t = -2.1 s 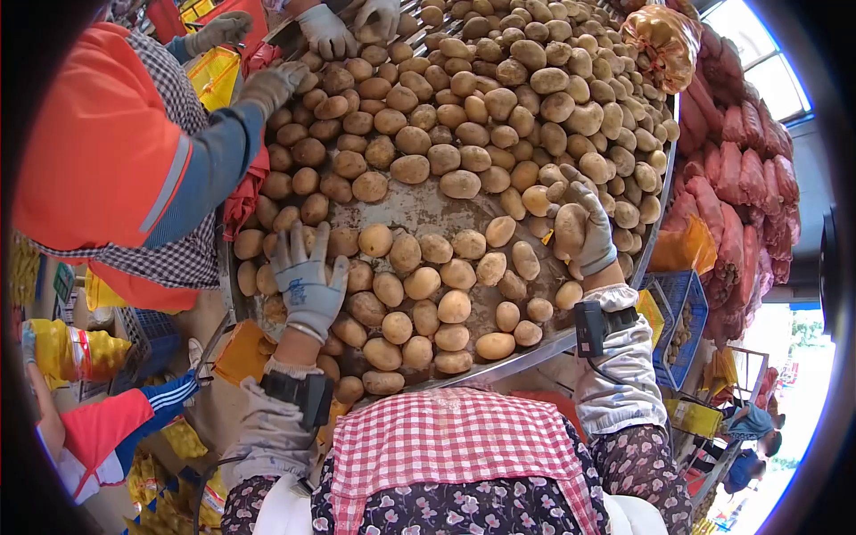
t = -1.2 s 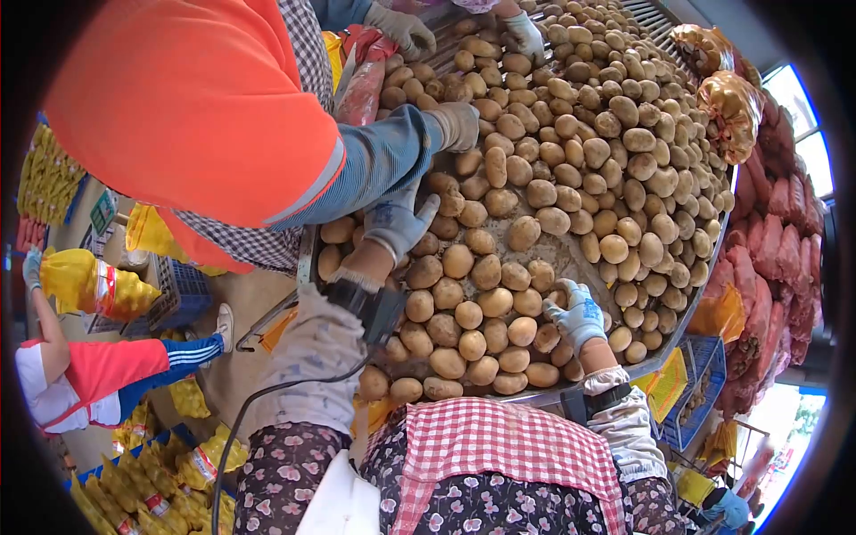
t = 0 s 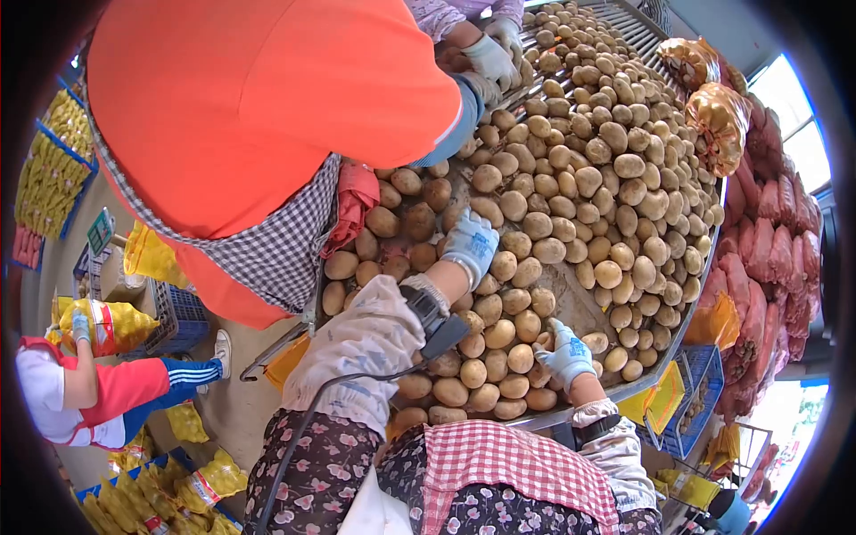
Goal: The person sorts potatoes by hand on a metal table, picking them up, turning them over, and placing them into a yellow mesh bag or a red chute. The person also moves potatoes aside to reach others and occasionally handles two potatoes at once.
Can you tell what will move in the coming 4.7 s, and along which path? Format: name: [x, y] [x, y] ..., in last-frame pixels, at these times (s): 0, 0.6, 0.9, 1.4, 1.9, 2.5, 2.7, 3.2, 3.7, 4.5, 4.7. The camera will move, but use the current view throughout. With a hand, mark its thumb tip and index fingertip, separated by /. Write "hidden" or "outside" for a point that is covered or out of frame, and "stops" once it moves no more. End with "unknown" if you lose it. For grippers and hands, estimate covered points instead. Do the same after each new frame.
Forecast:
long brown potato: [544, 342] [546, 338] [547, 338] [548, 333] [619, 454] hidden hidden hidden hidden hidden hidden
pair of tan potatoes: hidden hidden hidden [467, 265] [498, 328] [555, 343] [648, 400] [661, 465] hidden hidden hidden
handful of small brown potatoes: hidden hidden hidden hidden hidden hidden hidden hidden hidden [607, 348] [644, 353]
left hand: [487, 241]/[485, 234] [440, 223]/[444, 214] [413, 169]/[406, 159] [453, 243]/[476, 244] [496, 344]/[504, 315] [560, 342]/[556, 322] [648, 407]/[655, 388] [571, 365]/[582, 336] [495, 366]/[490, 328] [431, 377]/[414, 346] [485, 388]/[487, 348]
right hand: [534, 349]/[552, 321] [535, 344]/[553, 322] [535, 343]/[553, 323] [538, 339]/[552, 321] [638, 436]/[631, 429] [706, 452]/[702, 430] [672, 417]/[651, 404] [676, 461]/[667, 459] [646, 460]/[656, 459] [610, 354]/[605, 335] [654, 344]/[642, 336]

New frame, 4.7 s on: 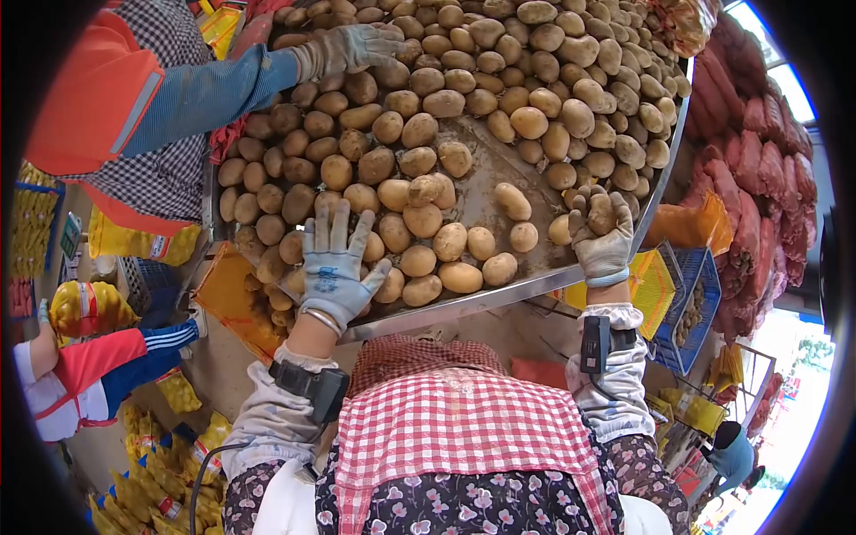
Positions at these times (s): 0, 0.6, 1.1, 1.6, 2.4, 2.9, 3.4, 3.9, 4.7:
handful of small brown potatoes: [597, 214] [532, 233] [567, 253] [624, 316] hidden hidden hidden hidden hidden
left hand: [381, 265]/[368, 212] [386, 256]/[379, 223] [500, 245]/[499, 212] [442, 211]/[442, 168] [427, 214]/[422, 171] [374, 166]/[347, 132] [261, 265]/[225, 241] [297, 254]/[277, 213] [347, 193]/[352, 166]
right hand: [608, 201]/[590, 192] [542, 219]/[523, 223] [604, 225]/[545, 222] [652, 313]/[631, 287] [602, 406]/[592, 398] [613, 335]/[628, 322] [465, 267]/[472, 244] [434, 250]/[433, 228] [409, 192]/[401, 184]

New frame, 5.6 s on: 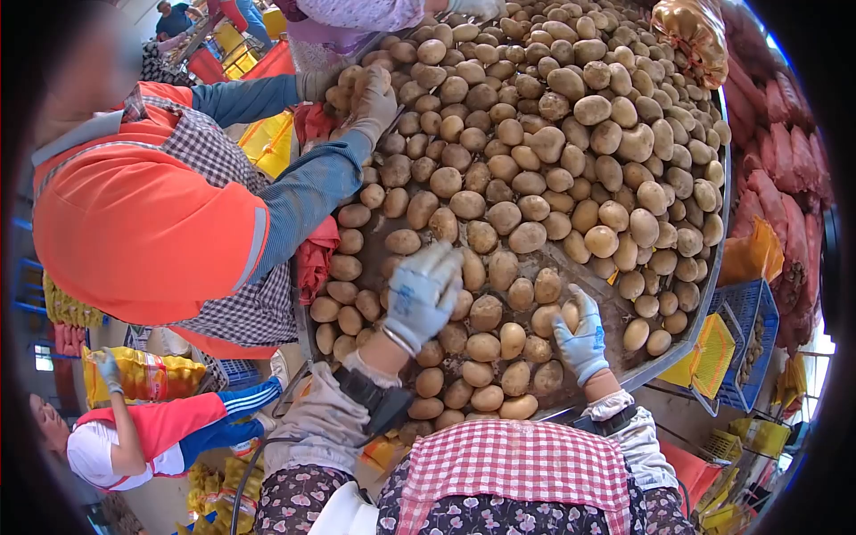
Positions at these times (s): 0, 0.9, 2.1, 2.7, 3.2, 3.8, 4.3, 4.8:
handful of small pale potatoes: [570, 317] [569, 320] [587, 288] [592, 278] [602, 281] [668, 369] [711, 493] hidden
left hand: [457, 284]/[457, 256] [458, 287]/[453, 268] [440, 150]/[432, 137] [521, 214]/[507, 195] [479, 169]/[461, 135] [449, 310]/[445, 271] [421, 209]/[429, 174] [475, 308]/[457, 269]
right hand: [557, 317]/[572, 289] [574, 298]/[562, 289] [605, 258]/[564, 257] [627, 251]/[579, 236] [639, 265]/[601, 240] [701, 368]/[688, 337] [705, 520]/[713, 503] [703, 372]/[713, 353]

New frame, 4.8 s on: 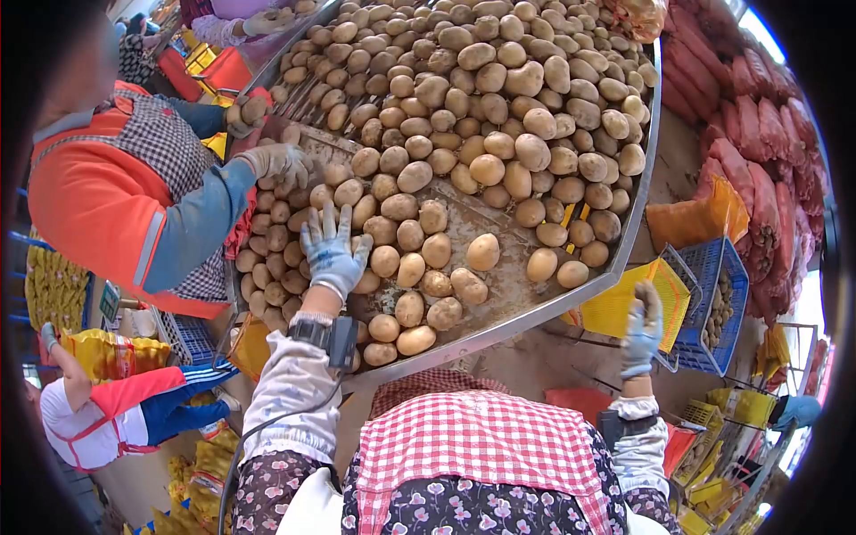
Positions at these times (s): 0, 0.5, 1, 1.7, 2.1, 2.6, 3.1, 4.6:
round golden potato: [483, 251] [483, 251] [483, 251] [468, 232] [389, 243] [521, 254] [526, 283] [526, 283]
bunch of three large potatoes: hidden hidden hidden hidden hidden hidden [530, 205] [560, 223]
left hand: [366, 240]/[346, 204] [350, 328]/[327, 291] [399, 234]/[384, 191] [393, 290]/[360, 233] [349, 228]/[394, 218] [412, 289]/[401, 244] [389, 300]/[370, 258] [454, 256]/[453, 213]
right hand: [634, 304]/[645, 284] [439, 266]/[433, 223] [477, 271]/[476, 249] [466, 209]/[437, 221] [524, 234]/[543, 200] [531, 223]/[507, 228] [508, 195]/[523, 171] [611, 218]/[555, 191]

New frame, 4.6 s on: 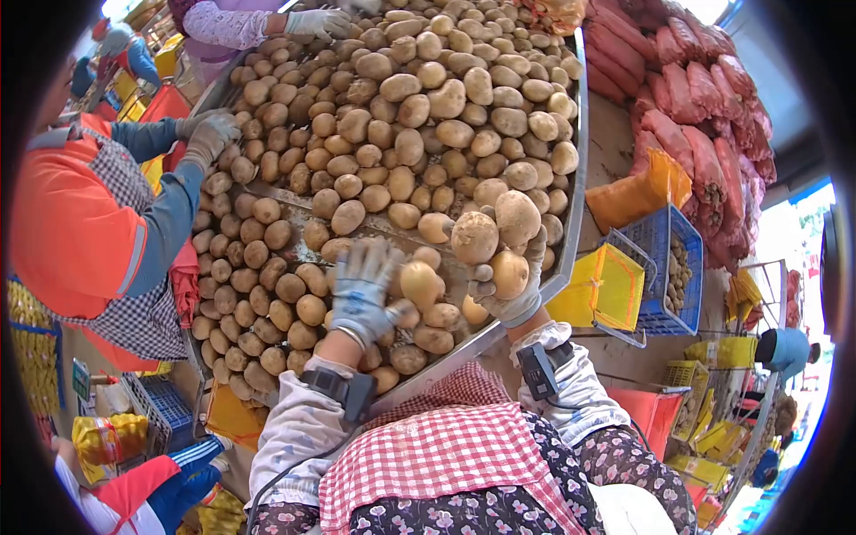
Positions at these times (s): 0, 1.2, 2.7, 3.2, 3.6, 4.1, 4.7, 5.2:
bunch of three large potatoes: [499, 241] [613, 294] hidden hidden hidden hidden hidden hidden
large tan potato: hidden hidden [386, 295] [395, 342] [457, 312] [634, 291] hidden hidden
large oblong golden potato: hidden [435, 221] [440, 222] [400, 292] [412, 305] [630, 266] hidden hidden
small greenish-tan potato: hidden [502, 288] [502, 288] [502, 288] [502, 288] [502, 288] [483, 292] [480, 272]
left hand: [401, 291]/[391, 249] [351, 326]/[325, 287] [360, 276]/[383, 260] [373, 301]/[411, 293] [409, 294]/[398, 268] [354, 279]/[324, 242] [317, 322]/[284, 287] [313, 340]/[280, 305]
right hand: [549, 226]/[488, 211] [634, 287]/[644, 281] [448, 198]/[442, 204] [417, 276]/[412, 239] [460, 279]/[435, 281] [646, 266]/[632, 258] [486, 304]/[496, 272] [484, 255]/[471, 252]

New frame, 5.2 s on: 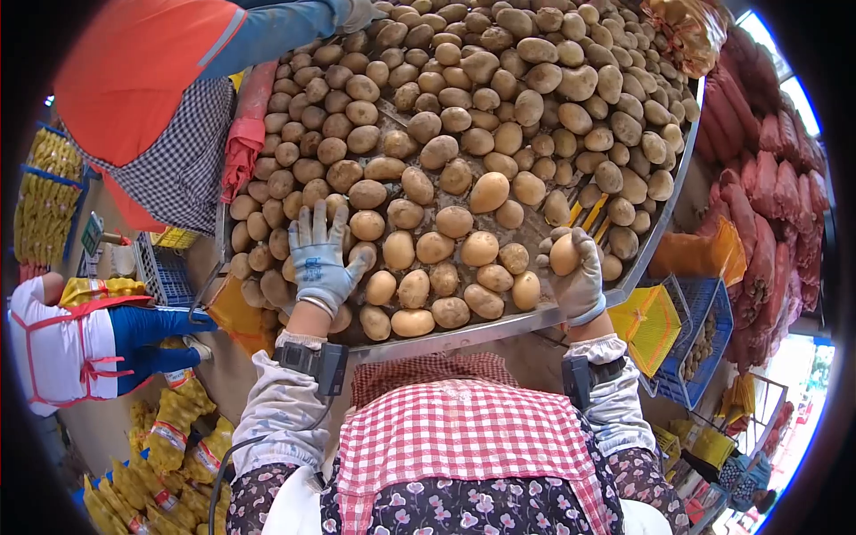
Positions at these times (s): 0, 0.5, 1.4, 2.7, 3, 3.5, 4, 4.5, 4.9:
small greenish-tan potato: [564, 254] hidden hidden [524, 180] [527, 178] [534, 181] [564, 182] [639, 351] hidden
pair of round tan potatoes: hidden hidden hidden hidden hidden [418, 58] [419, 64] [390, 222] [470, 189]
left hand: [363, 257]/[343, 209] [247, 301]/[236, 283] [293, 252]/[284, 224] [380, 120]/[377, 90] [423, 71]/[419, 52] [426, 64]/[420, 52] [426, 54]/[426, 52] [383, 175]/[425, 195] [468, 150]/[493, 164]
right hand: [572, 240]/[560, 232] [510, 265]/[512, 264] [478, 274]/[480, 275] [511, 188]/[535, 166] [511, 185]/[538, 165] [514, 182]/[540, 166] [554, 174]/[553, 172] [665, 328]/[645, 318] [668, 249]/[629, 222]

